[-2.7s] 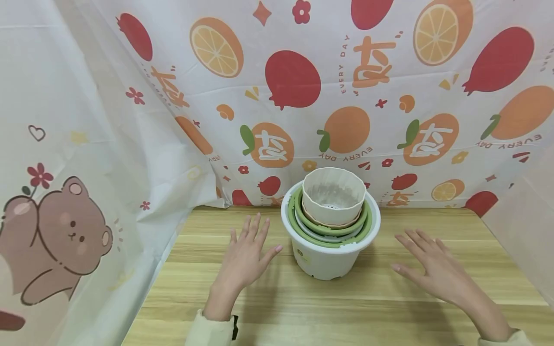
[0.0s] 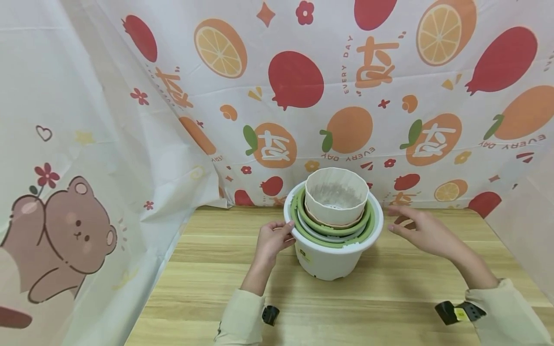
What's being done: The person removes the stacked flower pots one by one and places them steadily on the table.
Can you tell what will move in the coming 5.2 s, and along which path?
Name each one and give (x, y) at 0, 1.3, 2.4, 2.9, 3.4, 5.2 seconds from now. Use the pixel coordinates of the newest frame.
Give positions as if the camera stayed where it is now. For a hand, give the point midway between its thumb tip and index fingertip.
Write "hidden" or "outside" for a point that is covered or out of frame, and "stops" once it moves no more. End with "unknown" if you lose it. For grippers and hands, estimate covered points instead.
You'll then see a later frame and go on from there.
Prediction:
small cream flower pot: (336, 197) (336, 197) (336, 197) (336, 198) (336, 196) (360, 176)
right hand: (374, 220) (356, 193) (349, 193) (349, 194) (350, 194) (383, 169)

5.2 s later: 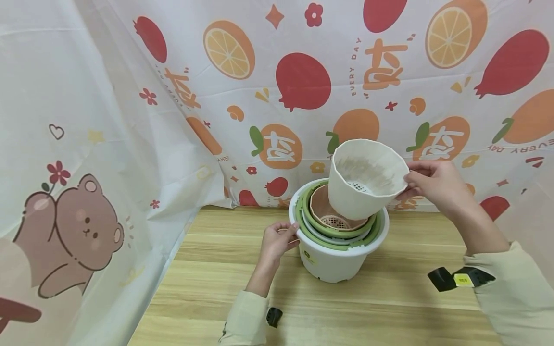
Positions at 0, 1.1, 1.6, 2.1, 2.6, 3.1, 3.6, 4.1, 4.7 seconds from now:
small cream flower pot: (366, 179) (410, 183) (425, 189) (429, 200) (422, 214) (415, 227) (408, 234) (405, 234) (401, 233)
right hand: (389, 171) (438, 175) (455, 183) (456, 197) (442, 211) (433, 228) (426, 236) (422, 237) (416, 238)

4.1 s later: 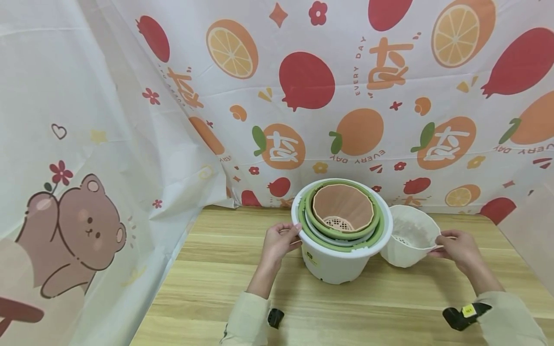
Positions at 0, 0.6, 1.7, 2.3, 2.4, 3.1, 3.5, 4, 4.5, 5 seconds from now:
small cream flower pot: (409, 235) (405, 235) (402, 228) stops
right hand: (426, 239) (420, 240) (414, 233) (413, 231) (413, 231) (411, 220) (406, 212) (398, 207) (391, 204) (383, 202)

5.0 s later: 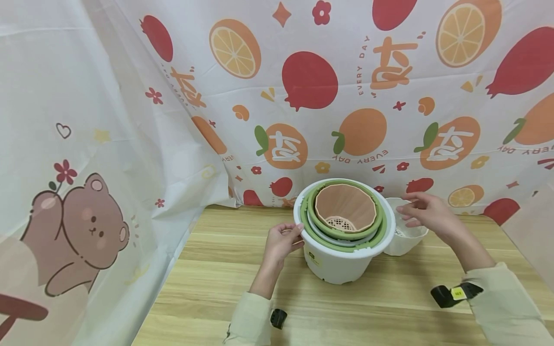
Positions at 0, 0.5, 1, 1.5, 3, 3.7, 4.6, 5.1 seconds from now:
right hand: (386, 203) (377, 201) (371, 201) (365, 203) (355, 201) (353, 204) stops

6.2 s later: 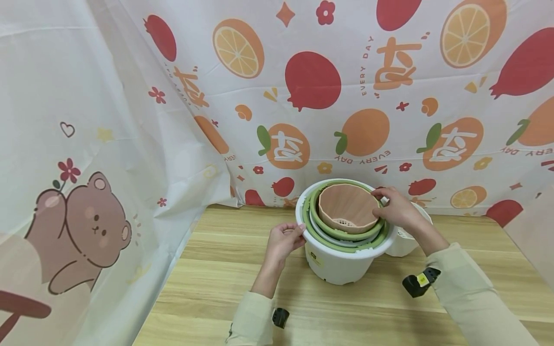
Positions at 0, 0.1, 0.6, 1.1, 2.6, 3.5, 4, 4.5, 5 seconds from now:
peach flower pot: (350, 209) (350, 209) (350, 207) (352, 205) (357, 200) (366, 192) (380, 189) (401, 195) (419, 204)
right hand: (358, 203) (359, 203) (361, 202) (363, 198) (371, 189) (386, 180) (402, 175) (423, 182) (447, 193)

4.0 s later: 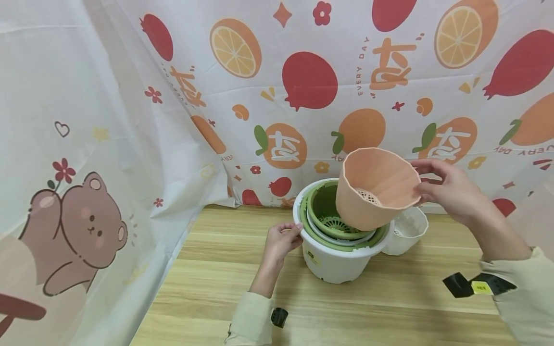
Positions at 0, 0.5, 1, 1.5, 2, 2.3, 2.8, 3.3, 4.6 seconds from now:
peach flower pot: (377, 188) (397, 194) (415, 203) (433, 214) (441, 221) (446, 230) (440, 245) (429, 261) (420, 275)
right hand: (398, 174) (419, 181) (442, 192) (463, 204) (474, 216) (481, 224) (469, 240) (453, 256) (440, 271)

